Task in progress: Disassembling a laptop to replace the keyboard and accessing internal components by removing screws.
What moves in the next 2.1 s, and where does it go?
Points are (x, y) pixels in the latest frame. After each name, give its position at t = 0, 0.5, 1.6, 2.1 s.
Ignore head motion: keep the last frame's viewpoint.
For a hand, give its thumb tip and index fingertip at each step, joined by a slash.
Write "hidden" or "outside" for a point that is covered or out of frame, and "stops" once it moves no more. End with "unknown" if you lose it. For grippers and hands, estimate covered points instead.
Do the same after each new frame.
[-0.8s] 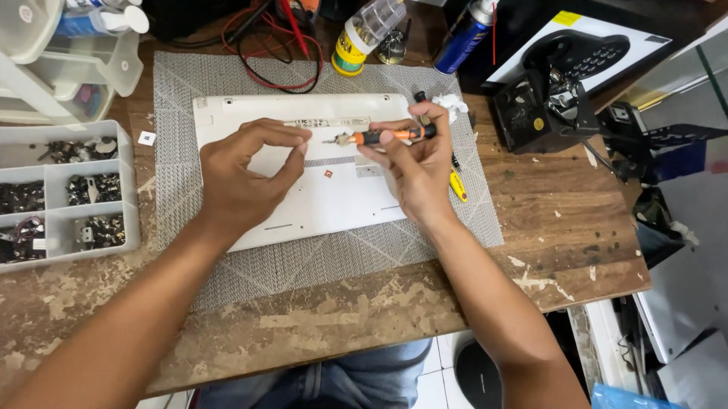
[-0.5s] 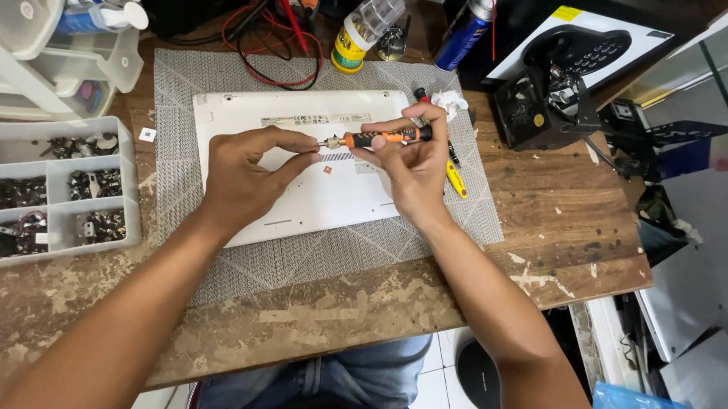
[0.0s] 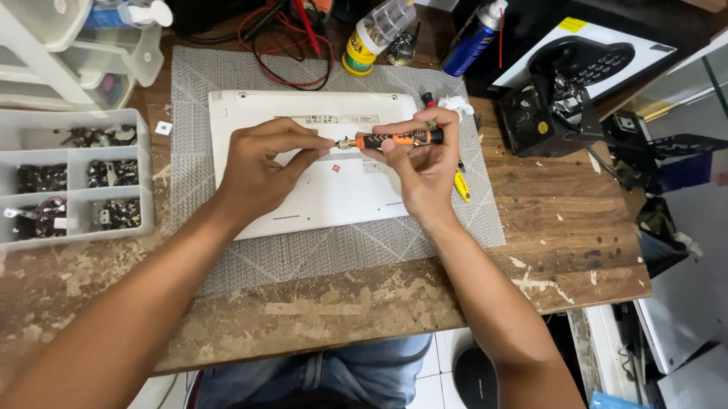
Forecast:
orange and black screwdriver: (391, 140) (385, 141) (227, 206) (206, 216)
left hand: (320, 151)/(331, 146) (319, 157)/(324, 134) (214, 237)/(201, 214) (201, 241)/(199, 220)
right hand: (390, 142)/(420, 117) (386, 142)/(417, 117) (225, 218)/(220, 167) (226, 229)/(199, 193)

